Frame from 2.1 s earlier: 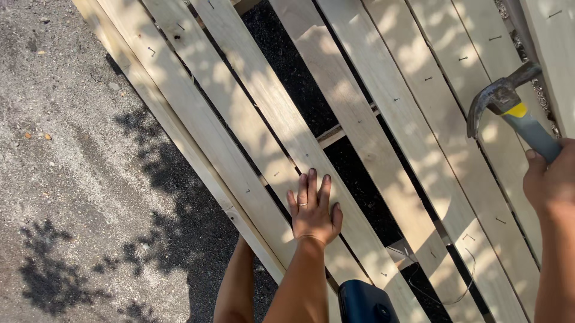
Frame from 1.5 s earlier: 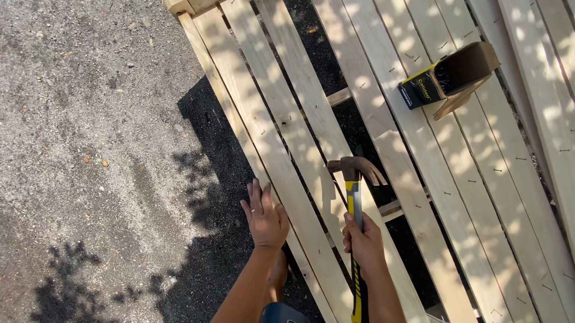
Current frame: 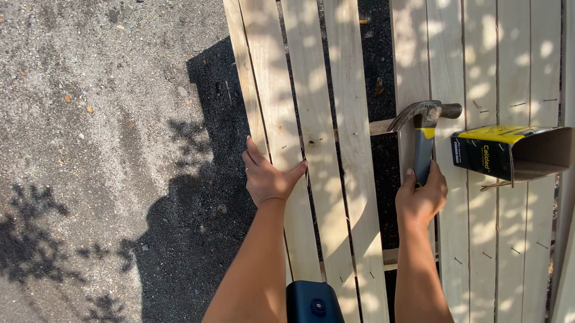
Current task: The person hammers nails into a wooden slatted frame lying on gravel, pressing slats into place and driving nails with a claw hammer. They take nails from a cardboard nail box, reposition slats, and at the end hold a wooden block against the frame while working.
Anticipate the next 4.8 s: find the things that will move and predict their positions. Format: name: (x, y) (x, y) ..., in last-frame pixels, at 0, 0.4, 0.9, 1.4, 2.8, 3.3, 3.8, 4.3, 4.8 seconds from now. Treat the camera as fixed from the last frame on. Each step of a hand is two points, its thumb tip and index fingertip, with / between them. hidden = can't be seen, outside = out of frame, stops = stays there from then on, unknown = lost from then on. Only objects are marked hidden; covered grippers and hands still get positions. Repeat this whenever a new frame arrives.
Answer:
pale wooden slat: (306, 269) (304, 266) (302, 251) (305, 253) (307, 256) (307, 254) (301, 248) (303, 247) (313, 272)
pale wooden slat with dark knot: (340, 269) (333, 263) (331, 256) (335, 260) (371, 248) (344, 249) (348, 286) stops
pale wooden slat: (369, 265) (369, 265) (371, 250) (373, 246) (381, 249) stops
left hand: (305, 165)/(247, 138) (303, 164)/(245, 135) (302, 165)/(244, 136) (305, 163)/(252, 138) (292, 154)/(247, 137) (289, 154)/(248, 137) (289, 157)/(250, 142) (287, 164)/(258, 146) (274, 154)/(299, 138)
right hand: (414, 170)/(435, 160) (310, 190)/(345, 159) (307, 192)/(339, 148) (315, 193)/(353, 150) (347, 160)/(365, 174) (336, 174)/(355, 164) (303, 171)/(308, 166) (296, 186)/(318, 169) (264, 166)/(310, 164)

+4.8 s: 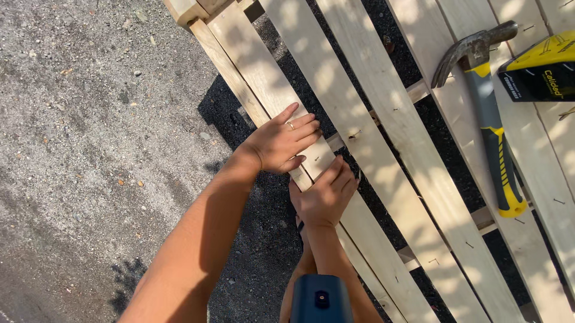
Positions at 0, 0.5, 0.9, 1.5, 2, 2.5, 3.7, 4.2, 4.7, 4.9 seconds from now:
pale wooden slat: (386, 265) (395, 282) (395, 292) (392, 303) (393, 303) (395, 301) (386, 303) (385, 302) (377, 290) (377, 284)
left hand: (300, 159)/(317, 133) (304, 162)/(322, 137) (301, 165)/(323, 141) (311, 167)/(324, 153) (306, 170)/(324, 153) (291, 174)/(318, 150) (281, 176)/(305, 153) (280, 174)/(304, 152) (318, 233)/(338, 226) (359, 275)/(378, 256)
right hand: (295, 175)/(339, 155) (298, 185)/(341, 164) (294, 184)/(339, 174) (333, 190)/(346, 181) (326, 193)/(342, 183) (313, 196)/(336, 182) (301, 195)/(325, 186) (305, 201)/(327, 190) (382, 298)/(395, 290) (389, 297)/(402, 288)

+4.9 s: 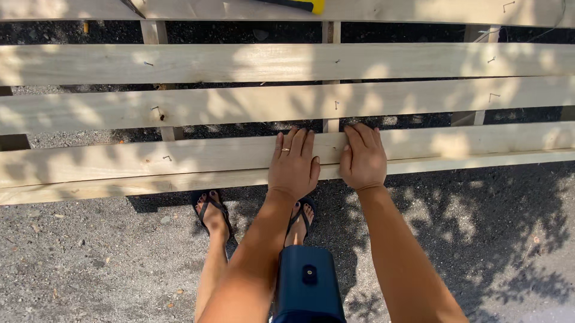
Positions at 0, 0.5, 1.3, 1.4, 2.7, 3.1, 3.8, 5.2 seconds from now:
claw hammer with yellow and gray handle: (283, 3) (283, 3) (283, 3) (283, 3) (388, 51) (391, 147) (376, 147) (398, 91)
pale wooden slat: (332, 148) (324, 146) (321, 141) (320, 142) (324, 131) (325, 125) (322, 123) (325, 134)
left hand: (314, 159)/(308, 131) (305, 148)/(298, 130) (301, 148)/(296, 125) (300, 149)/(296, 126) (300, 136)/(295, 115) (298, 130)/(296, 107) (297, 130)/(296, 104) (300, 141)/(294, 118)
right hand: (348, 145)/(347, 127) (342, 146)/(338, 130) (337, 143)/(337, 126) (337, 144)/(338, 125) (377, 62)/(366, 56) (387, 155)/(379, 150) (376, 156)/(375, 151) (379, 85)/(391, 96)

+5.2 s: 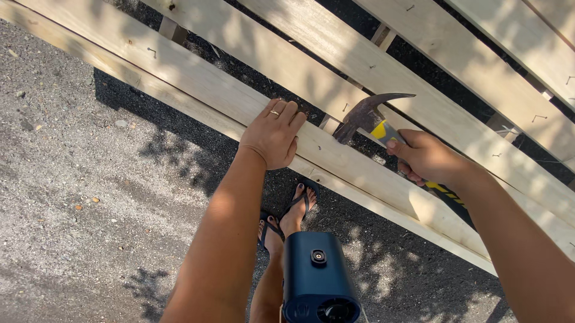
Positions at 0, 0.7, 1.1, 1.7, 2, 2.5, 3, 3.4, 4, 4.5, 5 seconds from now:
claw hammer with yellow and gray handle: (404, 151) (419, 151) (400, 158) (396, 180) (351, 213) (355, 208) (426, 149) (501, 50) (501, 46) (494, 44) (457, 125)
pale wooden slat with dark knot: (345, 101) (345, 101) (345, 101) (345, 101) (345, 101) (345, 101) (345, 101) (345, 101) (386, 80) (421, 14) (421, 14)
right hand: (392, 135)/(396, 151) (405, 132)/(406, 151) (382, 147)/(387, 164) (374, 169)/(387, 178) (341, 207)/(353, 203) (338, 205)/(343, 198) (409, 151)/(424, 150) (438, 51)/(468, 25) (389, 115)/(420, 72) (469, 51)/(482, 54) unknown

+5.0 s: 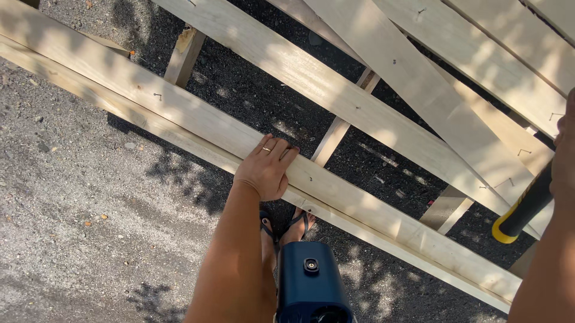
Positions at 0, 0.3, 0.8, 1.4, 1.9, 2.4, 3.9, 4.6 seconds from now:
claw hammer with yellow and gray handle: (437, 161) (413, 212) (383, 181) (406, 179) (386, 182) (372, 178) (403, 178) (379, 196)
left hand: (282, 174)/(295, 148) (283, 174)/(293, 145) (284, 177)/(294, 151) (284, 175)/(294, 150) (287, 176)/(295, 149) (272, 158)/(273, 141) (272, 150)/(272, 139) (271, 144)/(270, 134)

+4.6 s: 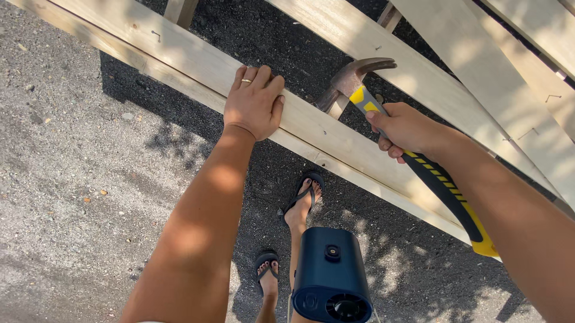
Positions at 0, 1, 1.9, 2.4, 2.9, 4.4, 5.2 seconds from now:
claw hammer with yellow and gray handle: (400, 144) (343, 199) (417, 117) (370, 112) (421, 144) (322, 189) outside
left hand: (280, 99)/(278, 88) (280, 93)/(281, 77) (283, 99)/(281, 81) (284, 101)/(282, 86) (282, 98)/(281, 80) (284, 92)/(282, 70) (280, 104)/(280, 73)
right hand: (365, 110)/(377, 128) (327, 188)/(333, 188) (412, 74)/(406, 95) (368, 80)/(376, 103) (416, 98)/(411, 120) (337, 174)/(348, 176) (479, 35)/(504, 5)

